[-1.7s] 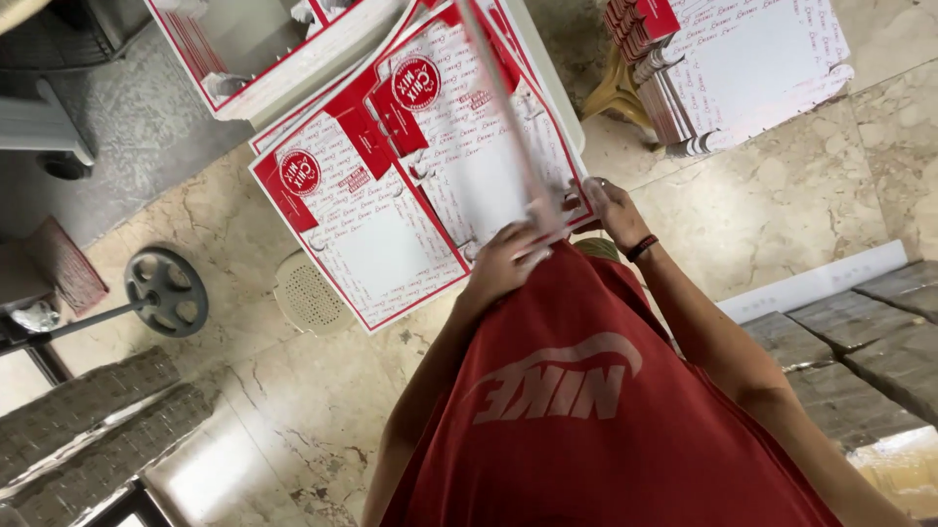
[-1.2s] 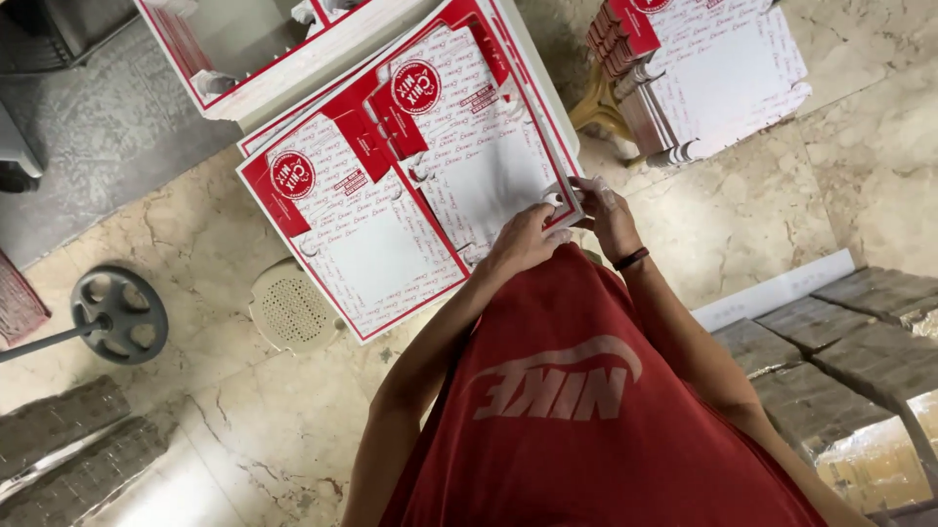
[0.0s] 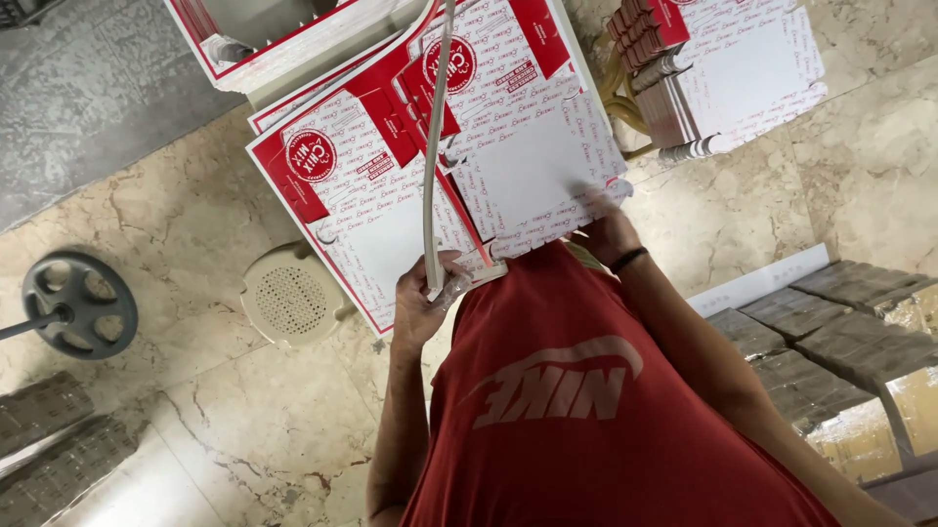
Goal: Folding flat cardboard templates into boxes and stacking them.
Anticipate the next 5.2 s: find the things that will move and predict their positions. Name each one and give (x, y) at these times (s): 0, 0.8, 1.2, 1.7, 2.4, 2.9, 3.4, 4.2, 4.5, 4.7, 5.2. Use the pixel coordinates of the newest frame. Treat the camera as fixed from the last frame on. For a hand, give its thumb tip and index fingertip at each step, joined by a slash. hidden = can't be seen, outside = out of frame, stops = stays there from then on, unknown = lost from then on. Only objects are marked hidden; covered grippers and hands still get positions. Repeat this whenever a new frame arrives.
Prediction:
red and white cardboard box template: (513, 124) (886, 108) (567, 122) (524, 162) (519, 170) (523, 175) (525, 174) (518, 169) (514, 157) (510, 162) (495, 172)
red and white cardboard offcut frame: (437, 176) (441, 165) (334, 261) stops
left hand: (467, 278)/(459, 252) (619, 196)/(598, 173) (499, 152)/(510, 144) (486, 193)/(493, 197) (453, 197)/(480, 203) (481, 208)/(478, 209) (482, 207)/(481, 210) (477, 196)/(484, 201) (474, 187)/(481, 187) (473, 190)/(480, 185) (462, 202)/(468, 196)
right hand: (584, 195)/(576, 200) (920, 165)/outside (689, 164)/(679, 152) (602, 186)/(615, 169) (615, 264)/(617, 258) (560, 277)/(578, 264) (559, 274)/(577, 264) (562, 297)/(549, 257) (574, 290)/(548, 276) (578, 305)/(555, 279) (577, 319)/(552, 293)

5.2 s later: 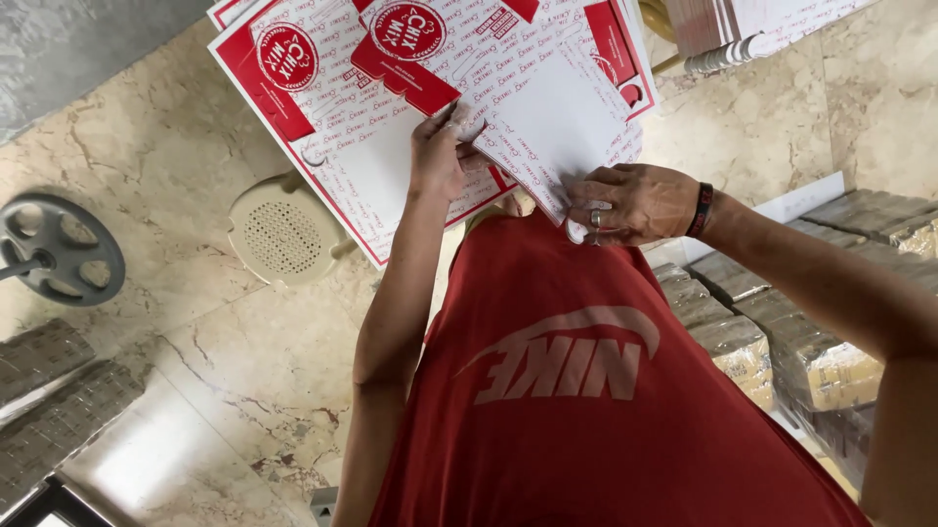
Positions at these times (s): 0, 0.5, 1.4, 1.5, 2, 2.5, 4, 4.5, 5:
red and white cardboard box template: (501, 76) (494, 81) (506, 86) (511, 89) outside outside outside stops
red and white cardboard offcut frame: (322, 190) (322, 190) (322, 190) (322, 190) (322, 190) (322, 190) (322, 190) (431, 70) (425, 82)
left hand: (466, 110)/(472, 104) (466, 108)/(469, 112) (476, 115)/(461, 112) (482, 110)/(469, 104) (606, 9)/outside outside (510, 108)/(481, 77) (447, 173)/(416, 130) (466, 160)/(414, 117)
right hand: (594, 242)/(569, 213) (604, 220)/(593, 199) (663, 116)/(661, 115) (724, 27)/(717, 38) outside outside (697, 66)/(704, 44) (514, 175)/(512, 177) (492, 210)/(496, 210)

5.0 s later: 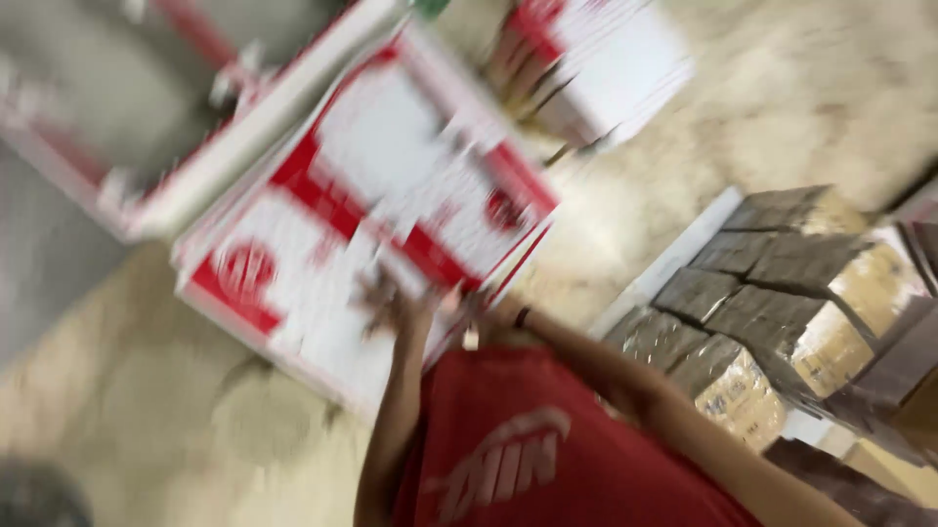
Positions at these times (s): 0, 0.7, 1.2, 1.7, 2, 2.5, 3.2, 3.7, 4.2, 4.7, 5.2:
red and white cardboard box template: (315, 307) (322, 290) (316, 295) (336, 302) (334, 299) (332, 292) (331, 306) (342, 312) (345, 318) (345, 318) (336, 316)
red and white cardboard offcut frame: (378, 234) (374, 233) (379, 245) (398, 257) (395, 250) (396, 249) (407, 268) (442, 296) (464, 306) (456, 334) (389, 229)
left hand: (435, 288)/(378, 268) (449, 299)/(385, 263) (438, 309)/(385, 276) (452, 314)/(394, 278) (439, 323)/(401, 278) (424, 335)/(444, 298) (395, 344)/(437, 308) (361, 375)/(414, 353) (351, 375)/(402, 347) (375, 391)/(410, 343) (357, 378)/(331, 343)
right hand: (470, 320)/(473, 317) (463, 305)/(464, 297) (461, 309)/(467, 317) (472, 318)/(473, 315) (466, 318)/(474, 327) (454, 311)/(465, 319) (468, 315)/(475, 320) (398, 388)/(408, 408) (378, 422)/(387, 416) (380, 427)/(379, 447) (406, 428)/(414, 408)

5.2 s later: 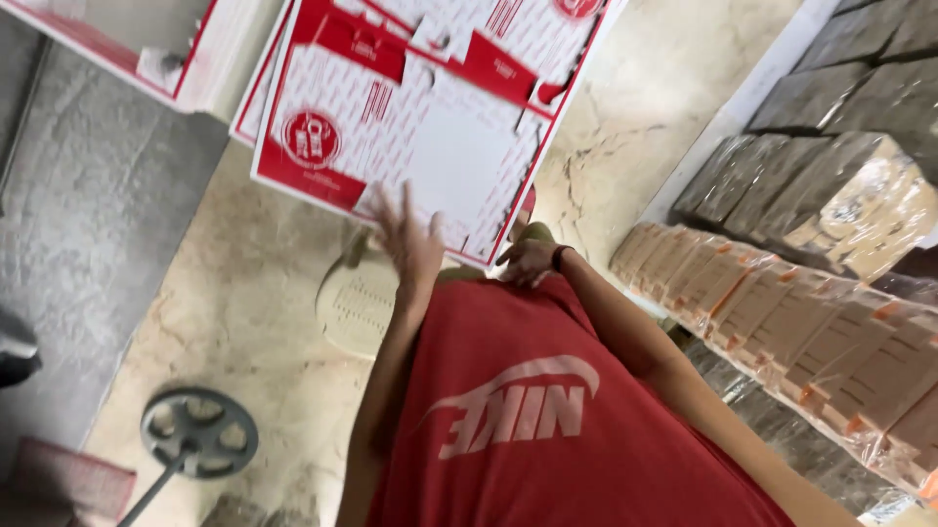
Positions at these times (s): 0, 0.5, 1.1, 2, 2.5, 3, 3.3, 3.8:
red and white cardboard offcut frame: (432, 56) (403, 59) (414, 61) (428, 60) (420, 65) (422, 63) (425, 56) (384, 9)
left hand: (441, 213)/(405, 179) (391, 223)/(333, 203) (387, 207)/(331, 194) (389, 225)/(348, 189) (385, 225)/(350, 195) (380, 219)/(344, 188) (375, 216)/(339, 187) (313, 227)/(289, 183)
right hand: (500, 272)/(502, 256) outside outside outside outside outside outside outside

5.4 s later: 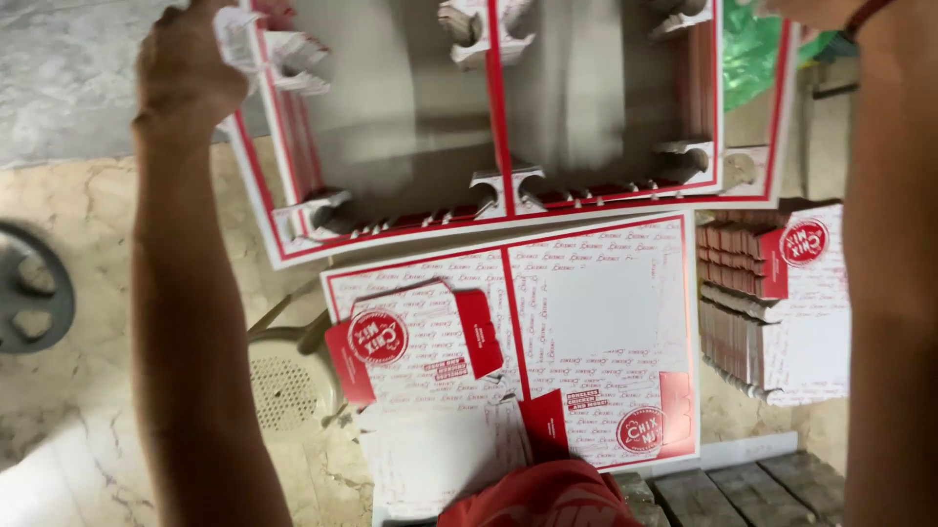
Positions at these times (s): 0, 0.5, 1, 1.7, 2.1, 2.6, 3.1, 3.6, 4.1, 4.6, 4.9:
red and white cardboard box template: (425, 392) (425, 392) (425, 392) (428, 363) (431, 404) (488, 397) (753, 433) (913, 367) (805, 297) (809, 305) (810, 309)
red and white cardboard offcut frame: (495, 59) (496, 74) (503, 163) stops
large printed cardboard sheet: (516, 344) (516, 344) (516, 344) (516, 344) (516, 344) (516, 344) (516, 344) (516, 344) (516, 344) (468, 342) (488, 339)
left hand: (214, 75)/(236, 11) (262, 94)/(283, 38) (267, 213)/(180, 196) (425, 461)/(370, 449) outside/(381, 515) (445, 464)/(449, 450) outside/(617, 488) (586, 500)/(561, 463) outside/(499, 510) (419, 487)/(375, 480) (383, 453)/(361, 444)

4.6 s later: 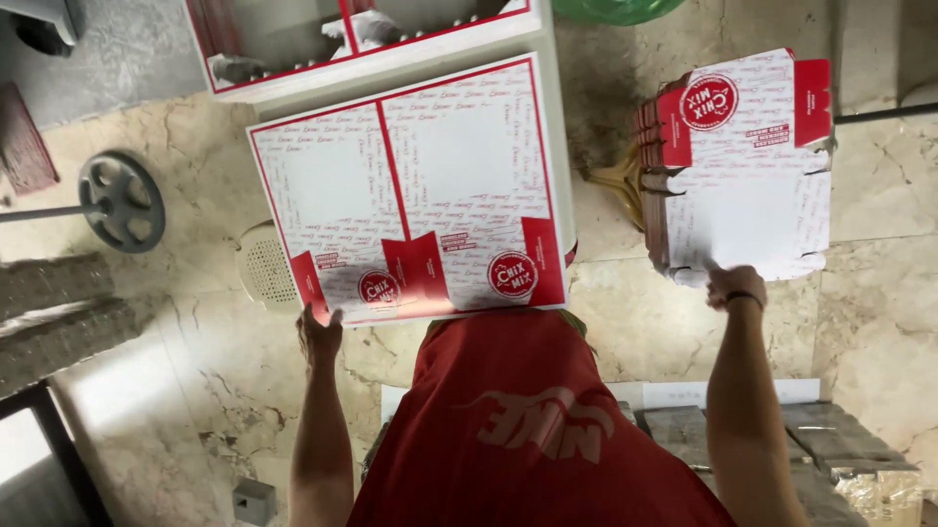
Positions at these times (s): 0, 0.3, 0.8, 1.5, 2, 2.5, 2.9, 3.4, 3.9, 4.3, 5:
large printed cardboard sheet: (402, 205) (414, 202) (428, 200) (426, 189) (449, 185) (415, 191) (411, 186) (409, 185) (402, 187) (405, 184) (416, 187)
left hand: (339, 307)/(309, 300) (319, 283)/(307, 278) (307, 284)/(307, 281) (323, 289)/(325, 283) (308, 291)/(310, 287) (303, 280)/(305, 280) (308, 276)/(307, 280) (309, 276)/(309, 280) (299, 277)/(299, 277) (304, 276)/(306, 286) (310, 280)/(309, 290)
right hand: (699, 264)/(706, 286) (569, 271)/(579, 269) (573, 273)/(585, 272) unknown

